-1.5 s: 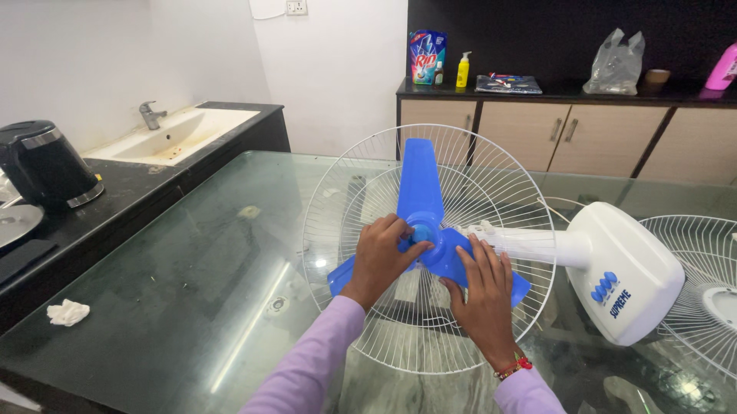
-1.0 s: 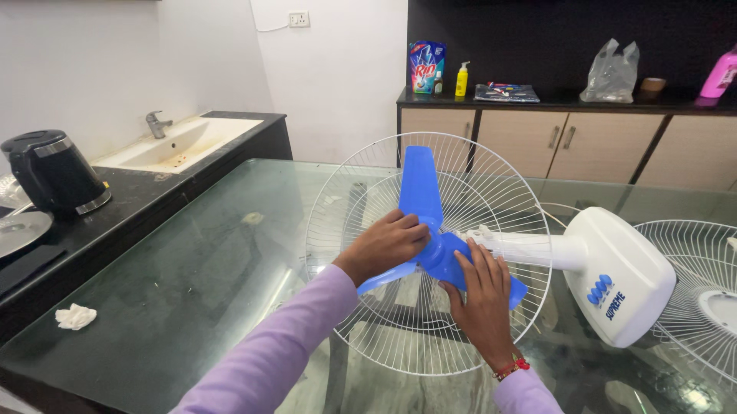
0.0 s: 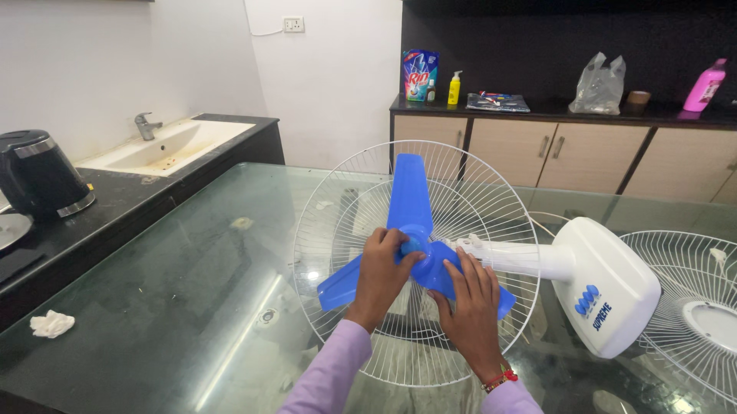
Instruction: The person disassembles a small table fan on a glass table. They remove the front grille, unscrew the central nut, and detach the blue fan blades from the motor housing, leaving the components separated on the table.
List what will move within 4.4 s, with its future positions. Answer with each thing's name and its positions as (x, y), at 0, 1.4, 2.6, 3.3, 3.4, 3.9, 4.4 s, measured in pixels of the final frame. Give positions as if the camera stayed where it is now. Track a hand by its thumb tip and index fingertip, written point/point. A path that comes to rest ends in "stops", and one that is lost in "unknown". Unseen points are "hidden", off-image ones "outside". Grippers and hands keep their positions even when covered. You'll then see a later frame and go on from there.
left hand: (422, 255)/(406, 242) (421, 256)/(410, 241) (421, 251)/(404, 242) (408, 258)/(402, 227) (408, 252)/(396, 231) (419, 257)/(410, 241) (412, 269)/(422, 222)

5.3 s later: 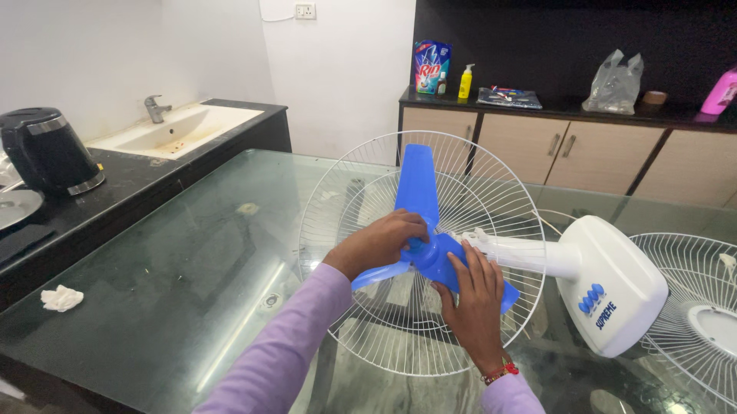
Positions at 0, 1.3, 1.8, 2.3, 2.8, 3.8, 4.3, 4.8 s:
white table fan body with rear grille: (544, 258) (540, 254) (530, 247) (538, 254) (537, 248) (544, 253) stops
left hand: (408, 250)/(428, 242) (412, 249)/(422, 234) (413, 241)/(402, 229) (412, 244)/(402, 232) (407, 255)/(418, 234) (423, 253)/(430, 238) (412, 249)/(415, 230) (411, 238)/(401, 219)
right hand: (435, 284)/(452, 254) (452, 272)/(453, 220) (506, 231)/(536, 200) (574, 254)/(585, 225) (575, 267)/(586, 231) (599, 255)/(606, 223) (602, 257)/(612, 228) (600, 259)/(609, 230)

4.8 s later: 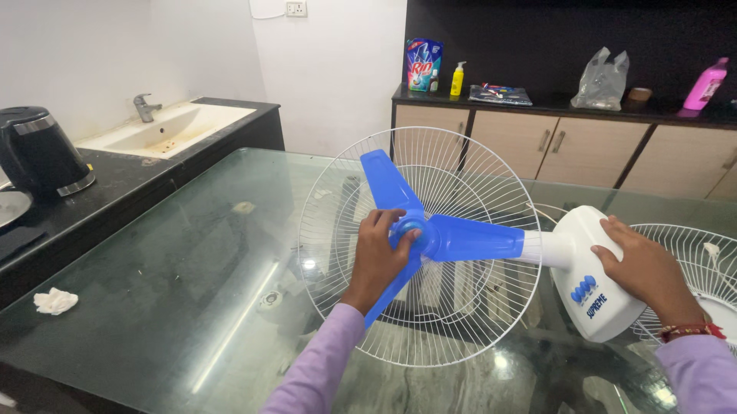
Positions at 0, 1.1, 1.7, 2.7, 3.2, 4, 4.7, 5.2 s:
blue blade nut: (411, 232) (416, 230) (414, 231) (412, 234) (410, 237) (409, 252) (411, 259) (407, 254)
blue three-blade fan rotor: (416, 236) (435, 220) (421, 231) (405, 324) stops
white table fan body with rear grille: (540, 248) (538, 244) (538, 245) (538, 255) (536, 251) (547, 267) (554, 274) (549, 268)
left hand: (416, 233)/(405, 215) (415, 242)/(425, 224) (416, 238)/(418, 225) (415, 251)/(425, 243) (408, 255)/(420, 247) (408, 265)/(421, 262) (425, 271)/(408, 248) (419, 263)/(409, 245)
right hand: (598, 250)/(606, 222) (595, 246)/(600, 217) (595, 246)/(602, 218) (501, 309)/(536, 278) (502, 314)/(507, 292) (509, 336)/(514, 312) (537, 306)/(558, 277) (531, 307)/(543, 280)

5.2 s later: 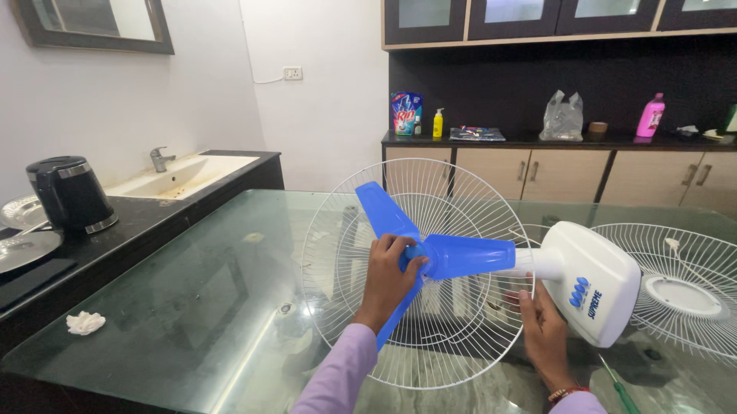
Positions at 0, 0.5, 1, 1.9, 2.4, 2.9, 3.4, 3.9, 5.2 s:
left hand: (423, 260)/(413, 245) (434, 269)/(418, 252) (427, 264)/(420, 251) (431, 262)/(424, 247) (425, 268)/(438, 258) (428, 260)/(422, 237) (434, 262)/(415, 243) (433, 269)/(430, 248) (432, 261)/(415, 245)

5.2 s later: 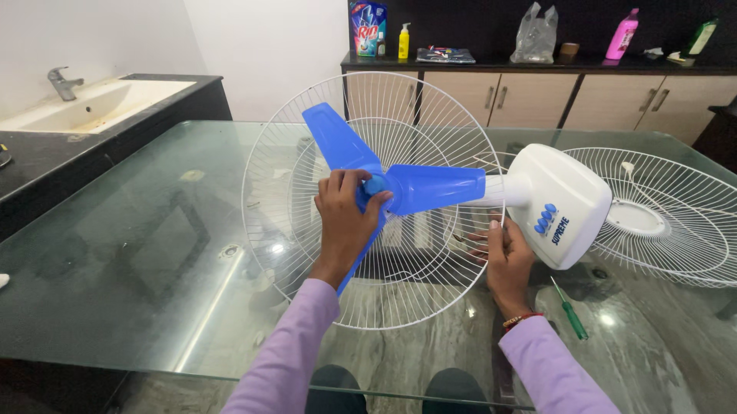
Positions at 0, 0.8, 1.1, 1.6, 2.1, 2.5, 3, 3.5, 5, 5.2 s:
left hand: (388, 196)/(369, 179) (377, 209)/(394, 182) (392, 195)/(359, 169) (373, 205)/(384, 186) (373, 180)/(352, 175) (380, 196)/(375, 180) (383, 203)/(375, 166) (379, 196)/(379, 178) (381, 196)/(357, 156) (391, 189)/(364, 175)

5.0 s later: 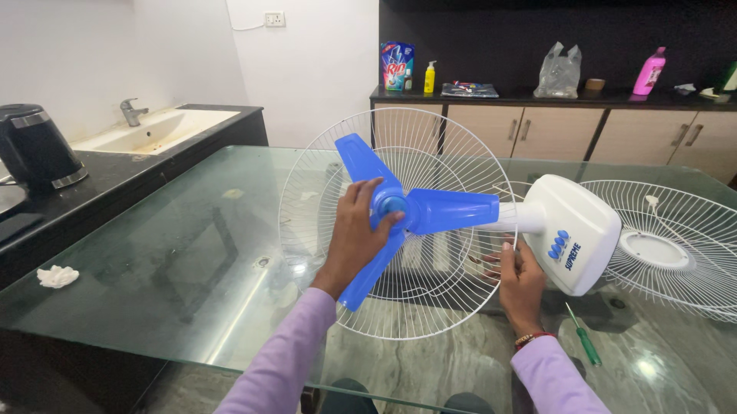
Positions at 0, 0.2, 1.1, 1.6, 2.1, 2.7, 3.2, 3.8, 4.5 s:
left hand: (402, 213)/(382, 176) (411, 208)/(387, 194) (409, 201)/(377, 188) (392, 221)/(406, 213) (414, 218)/(387, 196) (390, 211)/(403, 213) (406, 214)/(381, 198) (401, 227)/(402, 186) (391, 219)/(400, 200)

